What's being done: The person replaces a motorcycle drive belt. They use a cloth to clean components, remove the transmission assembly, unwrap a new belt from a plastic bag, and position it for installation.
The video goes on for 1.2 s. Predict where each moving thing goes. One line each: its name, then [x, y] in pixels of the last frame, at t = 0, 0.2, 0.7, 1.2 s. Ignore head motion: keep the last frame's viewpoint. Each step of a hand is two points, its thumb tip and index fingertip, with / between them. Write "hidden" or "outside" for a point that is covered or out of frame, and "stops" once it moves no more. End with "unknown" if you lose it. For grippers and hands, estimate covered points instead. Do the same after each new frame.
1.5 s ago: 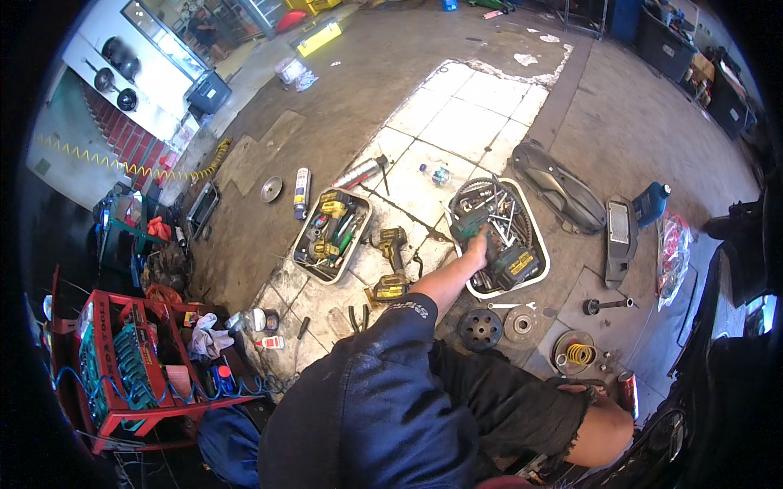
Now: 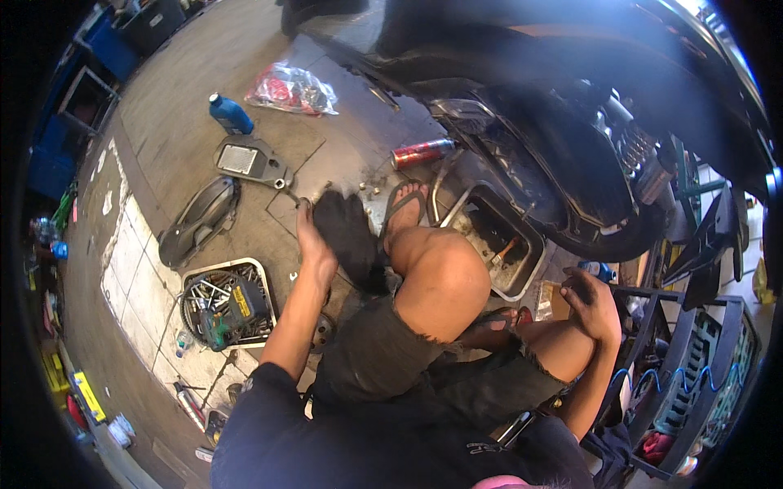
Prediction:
black cloth: [347, 235] [404, 156] [454, 141] [368, 297]
left hand: [310, 203]/[336, 197] [373, 130]/[396, 117] [440, 114]/[447, 111] [370, 289]/[377, 290]
right hand: [565, 291]/[569, 273] [570, 300]/[574, 284] [584, 328]/[587, 313] [587, 315]/[586, 302]

